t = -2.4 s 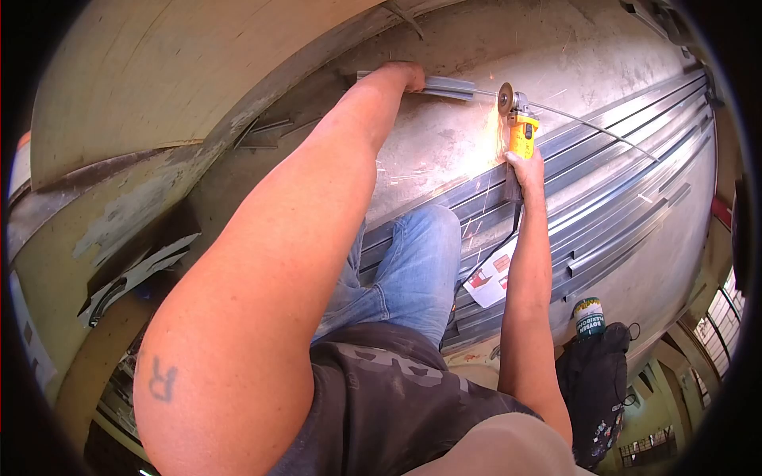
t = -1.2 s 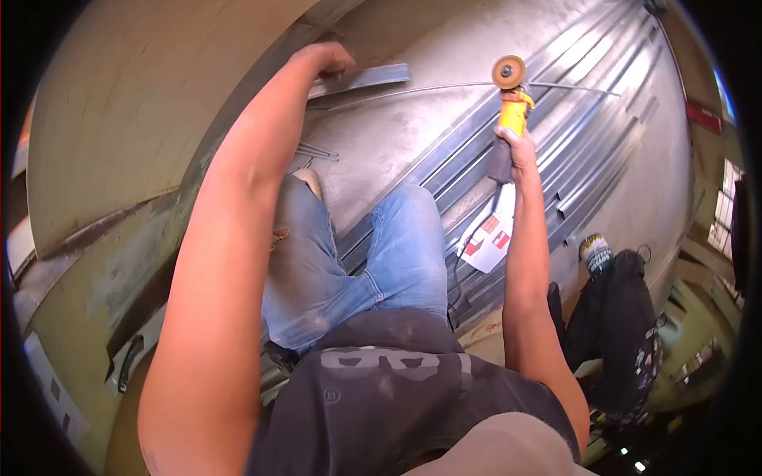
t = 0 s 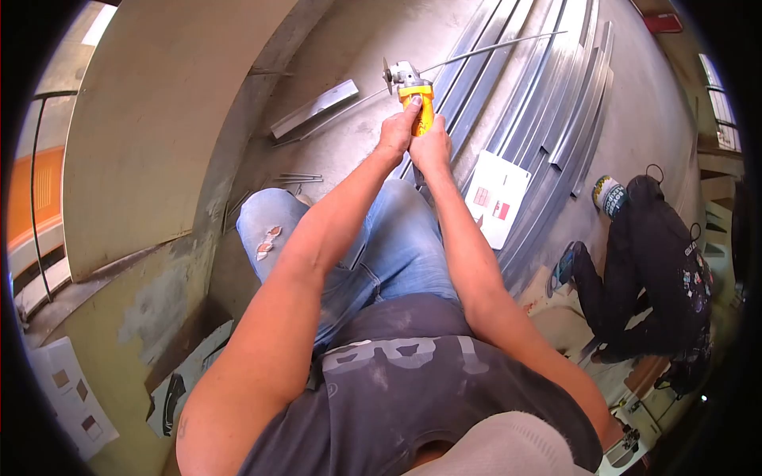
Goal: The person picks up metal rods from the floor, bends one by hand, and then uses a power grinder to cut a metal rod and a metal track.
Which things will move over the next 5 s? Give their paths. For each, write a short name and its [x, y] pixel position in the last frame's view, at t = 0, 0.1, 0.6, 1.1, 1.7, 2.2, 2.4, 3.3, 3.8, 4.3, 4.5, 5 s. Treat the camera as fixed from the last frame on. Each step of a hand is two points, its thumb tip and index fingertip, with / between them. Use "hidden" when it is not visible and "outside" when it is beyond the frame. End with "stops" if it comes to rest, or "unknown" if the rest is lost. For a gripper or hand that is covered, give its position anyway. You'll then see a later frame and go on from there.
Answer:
yellow angle grinder: [417, 107] [421, 104] [421, 106] [492, 162] [515, 185] [511, 187] [507, 184] [511, 178] [509, 177] [498, 185] stops
long thin metal rod: [438, 64] [438, 64] [438, 64] [438, 64] [438, 64] [438, 64] [438, 64] [438, 64] [421, 67] [417, 48] [403, 35] [354, 56]
left hand: [417, 102]/[422, 119] [422, 105]/[422, 122] [414, 96]/[427, 112] [436, 156]/[414, 153] [422, 155]/[404, 143] [395, 142]/[382, 137] [394, 144]/[382, 140] [384, 138]/[373, 133] [347, 117]/[338, 114] [353, 80]/[334, 89] [323, 69]/[297, 83] [277, 94]/[254, 114]
right hand: [410, 126]/[431, 122] [417, 124]/[434, 122] [412, 129]/[434, 124] [484, 169]/[485, 164] [507, 187]/[507, 190] [509, 188]/[507, 192] [503, 184]/[507, 191] [506, 178]/[508, 181] [505, 175]/[507, 179] [469, 99]/[489, 85] [418, 47]/[434, 25] [354, 62]/[373, 54]

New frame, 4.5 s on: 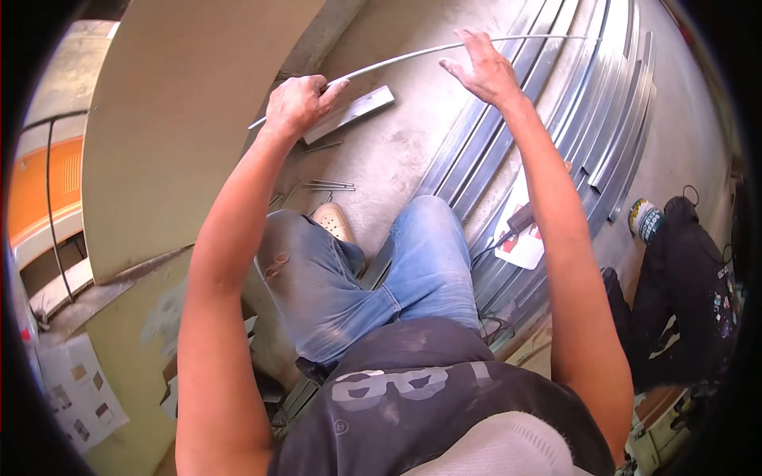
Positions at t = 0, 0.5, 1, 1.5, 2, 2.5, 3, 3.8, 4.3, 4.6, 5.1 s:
long thin metal rod: [429, 50] [383, 69] [356, 74] [372, 72] [384, 6] [309, 2] [420, 48] [438, 40] stops
medium-length metal rod piece: hidden hidden hidden hidden hidden hidden [256, 229] [285, 209] [309, 185] [298, 201] [287, 231]
short metal rod piece: hidden hidden hidden hidden hidden hidden hidden [333, 192] [333, 192] [309, 193] [297, 213]
left hand: [344, 84]/[318, 98] [293, 114]/[272, 134] [260, 146]/[250, 166] [230, 211]/[220, 230] [164, 286]/[181, 307] [71, 233]/[95, 258] [258, 242]/[259, 246] [291, 212]/[289, 212] [307, 193]/[304, 184] [297, 205]/[295, 199] [288, 225]/[292, 223]
right hand: [449, 59]/[465, 35] [379, 76]/[401, 66] [322, 93]/[350, 79] [344, 92]/[368, 67] [304, 46]/[367, 21] [245, 32]/[280, 13] [379, 67]/[378, 58] [425, 122]/[433, 116] [426, 144]/[428, 140] [427, 144]/[430, 140] [439, 158]/[442, 155]

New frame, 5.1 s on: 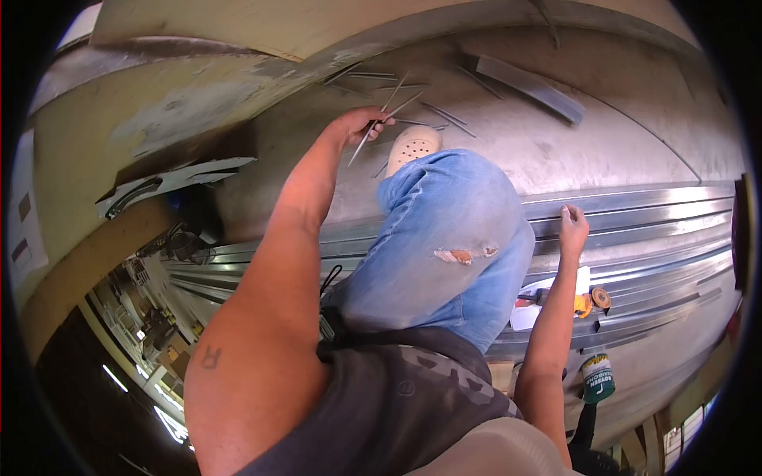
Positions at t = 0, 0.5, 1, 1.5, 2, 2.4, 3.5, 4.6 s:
medium-length metal rod piece: [379, 118] [374, 120] [371, 115] [362, 110] [349, 102] [431, 103] [388, 148] [392, 97]
short metal rod piece: [399, 107] [396, 105] [391, 107] [381, 105] [382, 115] stops
left hand: [387, 115]/[390, 115] [381, 120]/[387, 114] [378, 122]/[381, 115] [368, 119]/[371, 112] [355, 105]/[350, 105] [439, 103]/[440, 110] [391, 159]/[389, 155] [400, 101]/[393, 93]
right hand: [565, 208]/[567, 206] [572, 212]/[573, 210] [574, 219]/[576, 216] [579, 214]/[580, 209] [576, 218]/[578, 215] [553, 212]/[555, 208] [559, 202]/[562, 200] [545, 209]/[548, 207]

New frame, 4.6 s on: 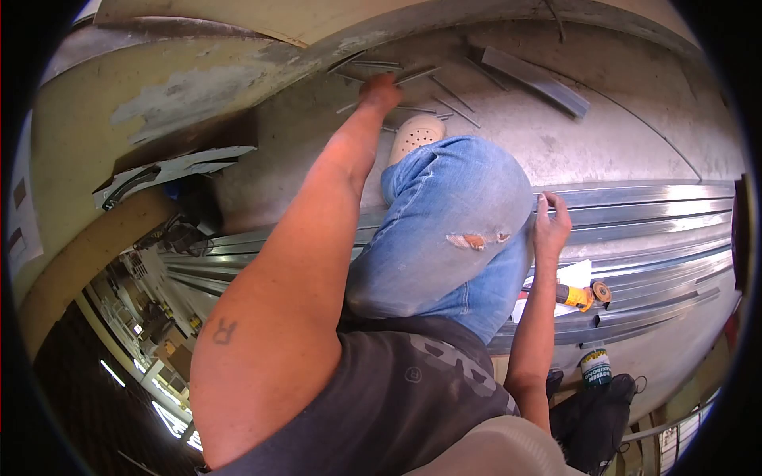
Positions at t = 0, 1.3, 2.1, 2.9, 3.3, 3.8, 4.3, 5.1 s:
long thin metal rod: [633, 115] [633, 115] [633, 115] [633, 115] [633, 115] [633, 115] [633, 115] [625, 136]
medium-length metal rod piece: [389, 84] [432, 121] [433, 121] [433, 119] [435, 119] [500, 69] [548, 58] [565, 111]
left hand: [397, 89]/[391, 81] [444, 128]/[437, 120] [446, 128]/[438, 119] [446, 126]/[436, 118] [446, 127]/[437, 119] [497, 72]/[491, 66] [540, 58]/[540, 53] [558, 115]/[553, 114]
right hand: [544, 198]/[547, 196] [523, 197]/[527, 198] [523, 198]/[527, 198] [522, 197]/[526, 197] [522, 197]/[525, 197] [522, 198]/[527, 199] stops

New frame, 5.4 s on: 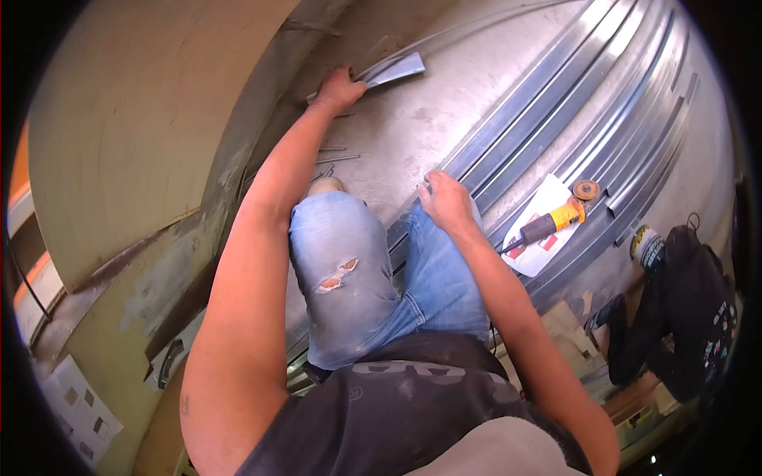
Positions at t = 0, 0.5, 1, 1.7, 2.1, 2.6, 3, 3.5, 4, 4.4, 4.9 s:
yellow angle grinder: [560, 218] [560, 218] [560, 219] [571, 189] [584, 105] [578, 134] [553, 131] [554, 148] [546, 134] [541, 132] [540, 142]
long thin metal rod: [446, 31] [453, 40] [447, 44] [459, 17] stops
medium-length metal rod piece: [354, 81] [369, 74] [357, 85] [309, 112] [293, 118] stops
left hand: [360, 84]/[353, 71] [388, 80]/[380, 82] [364, 88]/[365, 80] [319, 112]/[312, 107] [600, 131]/[562, 101] [578, 148]/[570, 127] [540, 195]/[518, 152] [548, 214]/[524, 172] [534, 206]/[508, 152] [330, 72]/[331, 71] [342, 60]/[343, 54]
right hand: [424, 186]/[430, 179] [466, 176]/[475, 170] [545, 213]/[547, 219] [553, 210]/[559, 197] [550, 137]/[576, 137] [608, 141]/[582, 118] [573, 134]/[552, 125] [577, 140]/[552, 133] [526, 143]/[520, 142] [524, 144]/[529, 140] [522, 152]/[527, 150]

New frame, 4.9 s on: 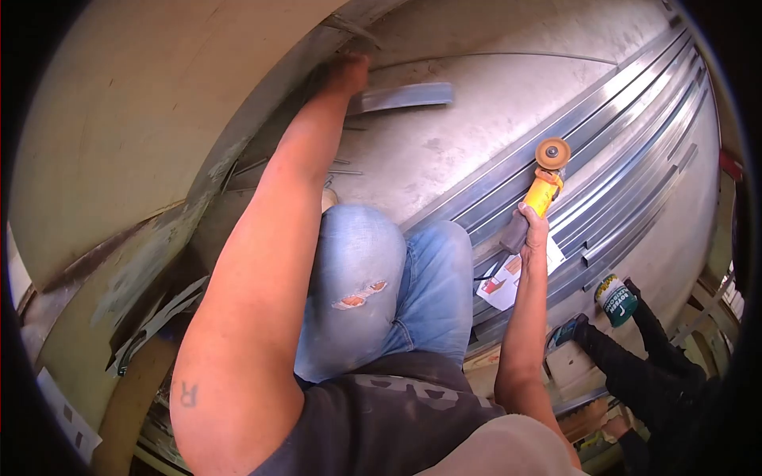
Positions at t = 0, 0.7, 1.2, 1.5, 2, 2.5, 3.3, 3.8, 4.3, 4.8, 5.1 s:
yellow angle grinder: [539, 196] [531, 179] [508, 126] [508, 124] [508, 121] stops
long thin metal rod: [482, 54] [473, 72] [467, 75] [466, 79] stops
left hand: [363, 70]/[365, 63] [400, 96]/[399, 89] [394, 99]/[390, 92] [411, 98]/[408, 91] stops
right hand: [522, 205]/[525, 202] [513, 196]/[527, 187] [498, 155]/[515, 143] [499, 151]/[516, 139] [499, 149]/[515, 136] unknown

